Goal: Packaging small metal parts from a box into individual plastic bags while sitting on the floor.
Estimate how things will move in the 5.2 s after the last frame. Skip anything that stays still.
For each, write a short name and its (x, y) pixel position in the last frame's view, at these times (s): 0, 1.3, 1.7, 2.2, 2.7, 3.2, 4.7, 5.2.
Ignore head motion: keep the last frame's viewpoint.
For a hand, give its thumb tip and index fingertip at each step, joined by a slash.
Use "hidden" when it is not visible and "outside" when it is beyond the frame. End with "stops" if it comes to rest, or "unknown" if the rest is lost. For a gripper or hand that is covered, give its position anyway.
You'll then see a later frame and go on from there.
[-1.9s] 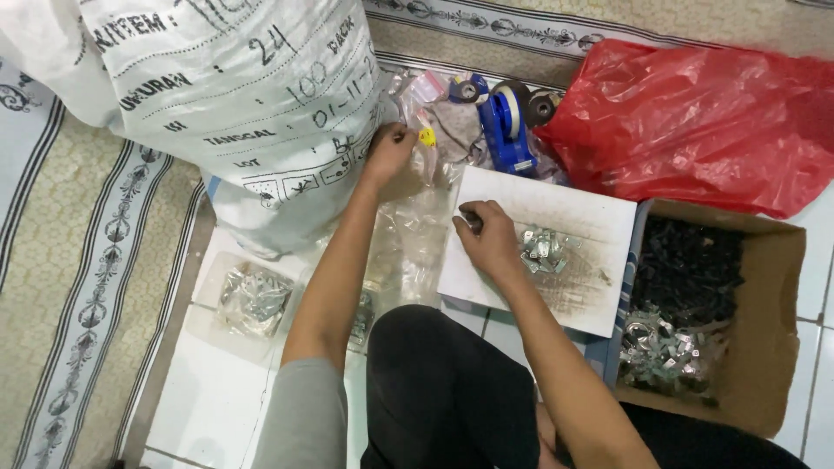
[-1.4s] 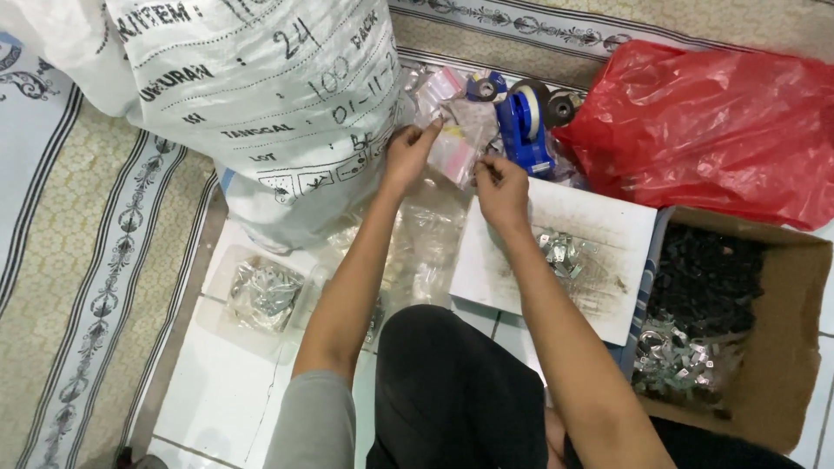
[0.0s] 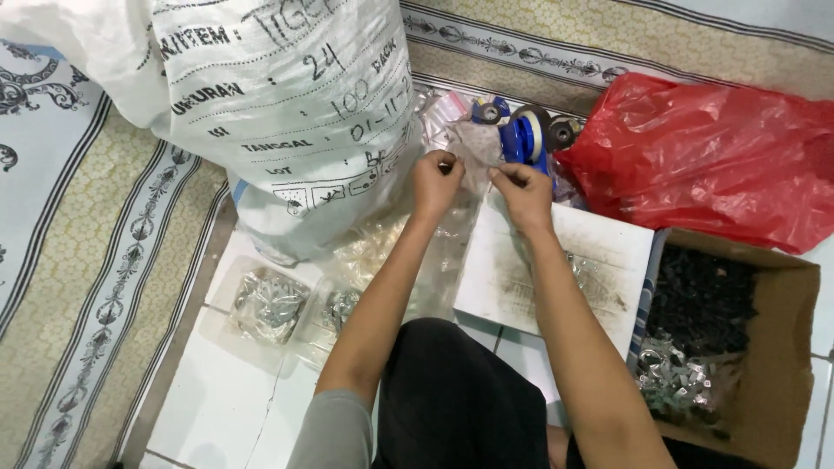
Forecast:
small clear plastic bag: (474, 180) (563, 339) (573, 338) (518, 302) (520, 285) (527, 288) (546, 277) (544, 284)
bunch of small silver metal parts: (575, 270) (575, 270) (575, 270) (575, 270) (529, 285) (550, 306) stops
left hand: (459, 163)/(456, 163) (561, 333)/(557, 324) (565, 344)/(555, 337) (513, 287)/(515, 280) (512, 267)/(513, 262) (518, 269)/(516, 264) (539, 268)/(541, 260) (538, 268)/(543, 263)
right hand: (491, 174)/(496, 169) (567, 351)/(569, 332) (594, 335)/(594, 324) (560, 298)/(599, 271) (547, 287)/(530, 268) (542, 279)/(544, 262) (554, 267)/(554, 258) (549, 276)/(560, 251)

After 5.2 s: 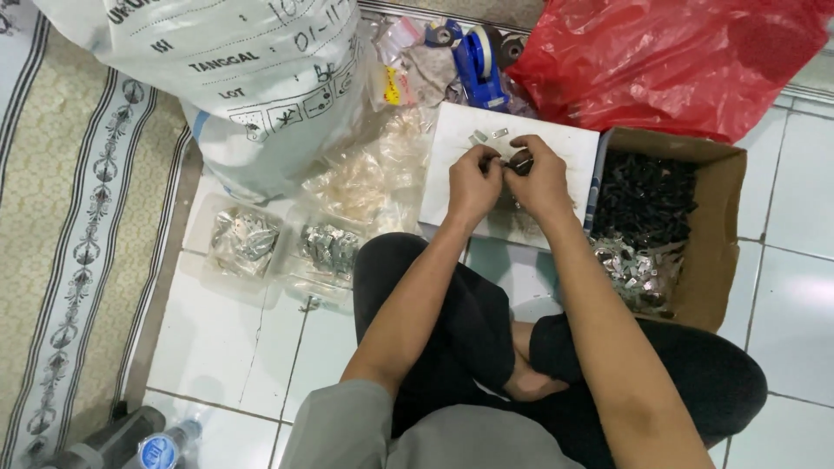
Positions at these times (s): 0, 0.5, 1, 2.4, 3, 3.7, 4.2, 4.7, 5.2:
small clear plastic bag: (502, 180) (508, 183) (507, 187) (469, 170) (478, 168) (475, 173) (481, 173) (479, 177) (486, 179)
left hand: (494, 162)/(499, 159) (497, 163)/(503, 160) (498, 164)/(504, 161) (458, 150)/(462, 146) (467, 147)/(468, 138) (472, 151)/(476, 140) (474, 147)/(477, 136) (476, 152)/(482, 143) (479, 155)/(487, 144)
right hand: (506, 171)/(514, 147) (522, 175)/(520, 157) (522, 176)/(509, 165) (478, 153)/(471, 138) (498, 142)/(507, 119) (481, 163)/(478, 147) (497, 154)/(492, 143) (486, 159)/(485, 144) (493, 164)/(494, 144)

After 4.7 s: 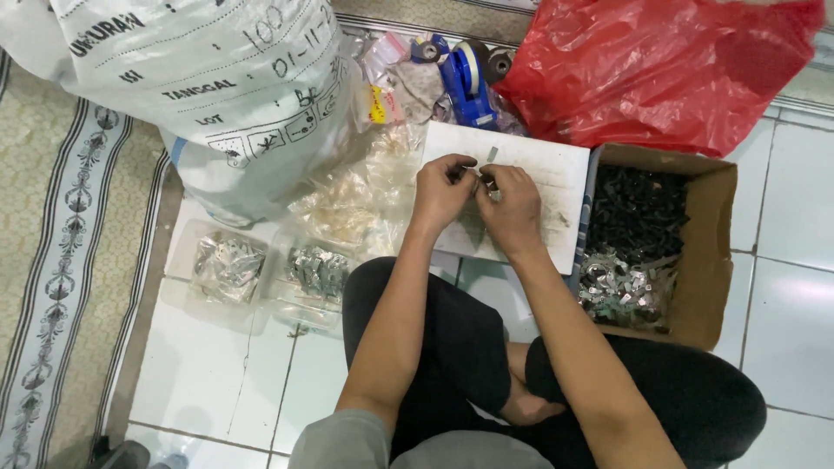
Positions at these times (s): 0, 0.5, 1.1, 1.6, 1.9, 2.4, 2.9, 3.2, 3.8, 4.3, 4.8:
right hand: (480, 184)/(479, 170) (487, 188)/(488, 167) (505, 212)/(492, 177) (514, 209)/(507, 206) (509, 178)/(511, 167) (478, 186)/(476, 172) (496, 225)/(499, 205) (511, 214)/(497, 198) (485, 182)/(477, 165) (493, 218)/(485, 194) (511, 196)/(505, 190)

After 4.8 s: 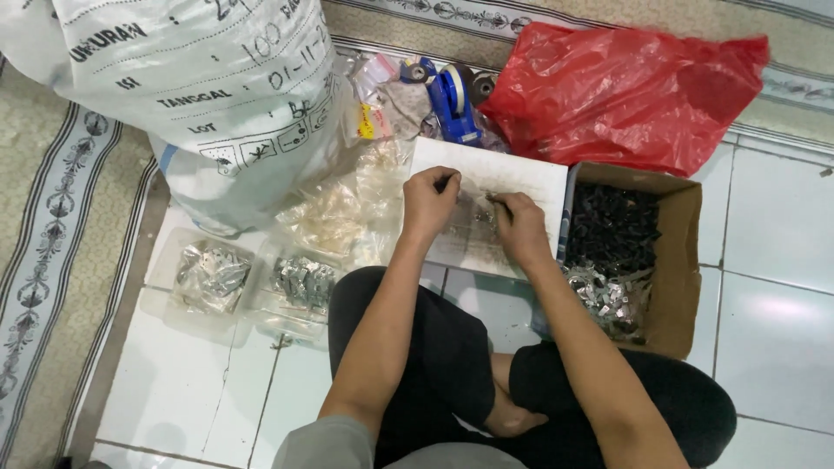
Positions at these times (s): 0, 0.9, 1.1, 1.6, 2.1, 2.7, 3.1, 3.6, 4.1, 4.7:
bunch of small silver metal parts: (485, 212) hidden hidden (477, 211) (473, 210) (499, 225) (496, 225) hidden hidden hidden
left hand: (453, 179)/(457, 177) (460, 183)/(466, 178) (463, 189)/(467, 184) (455, 187)/(461, 181) (451, 186)/(458, 181) (453, 186)/(460, 182) (466, 196)/(468, 190) stops
right hand: (498, 207)/(492, 201) (475, 186)/(471, 186) (476, 190)/(472, 184) (484, 185)/(481, 167) (473, 216)/(480, 175) (514, 248)/(494, 232) (501, 228)/(495, 219) (482, 194)/(487, 183) (478, 188)/(484, 178) (489, 203)/(482, 192)

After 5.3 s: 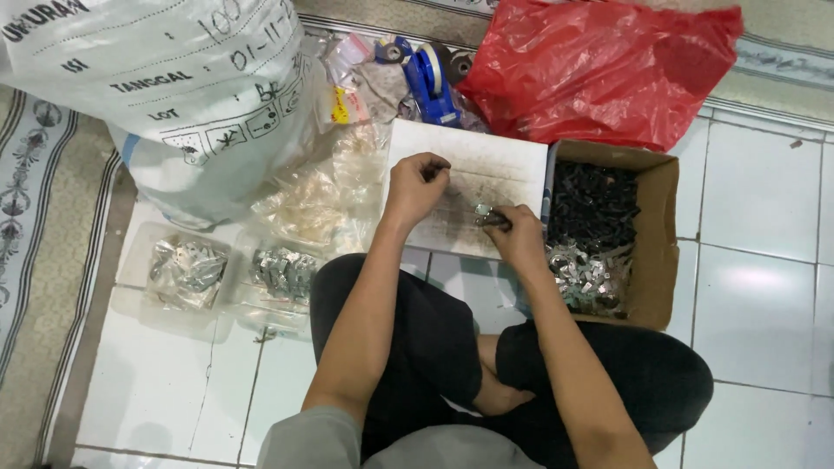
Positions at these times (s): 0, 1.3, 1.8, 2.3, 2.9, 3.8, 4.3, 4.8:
bunch of small silver metal parts: (483, 212) (468, 179) (472, 204) (472, 198) (471, 201) (456, 204) stops
right hand: (485, 233)/(492, 213) (459, 181)/(454, 173) (466, 212)/(481, 194) (474, 207)/(478, 195) (479, 209)/(483, 200) (462, 187)/(463, 182) (481, 182)/(482, 168) (479, 205)/(479, 195)

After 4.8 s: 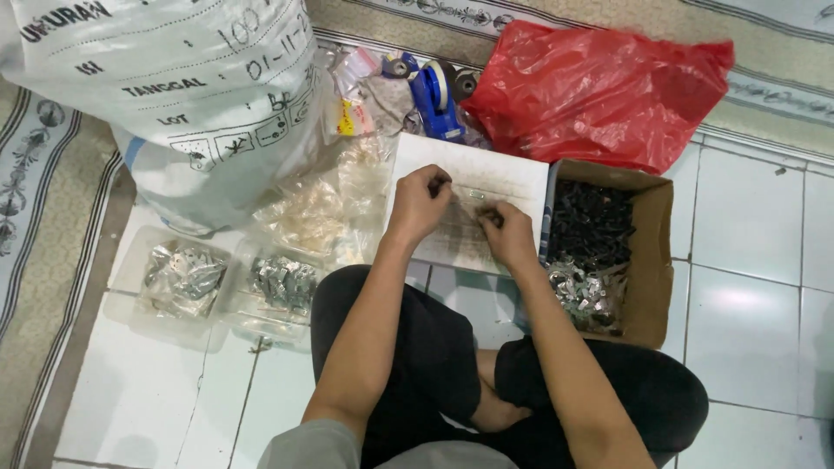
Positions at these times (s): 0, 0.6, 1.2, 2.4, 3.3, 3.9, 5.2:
small clear plastic bag: (463, 210) (464, 208) (455, 207) (522, 284) (501, 244) (473, 229) (474, 239)
bunch of small silver metal parts: (464, 220) (461, 219) (455, 221) (519, 288) (506, 235) (474, 225) (471, 236)
left hand: (445, 189)/(449, 184) (446, 187)/(450, 182) (445, 184)/(449, 181) (521, 275)/(523, 267) (468, 249)/(477, 247) (454, 270)/(448, 237) (471, 243)/(471, 226)
right hand: (480, 223)/(481, 213) (476, 193)/(481, 184) (464, 189)/(461, 175) (537, 282)/(538, 276) (510, 271)/(511, 261) (488, 235)/(496, 212) (493, 233)/(493, 208)

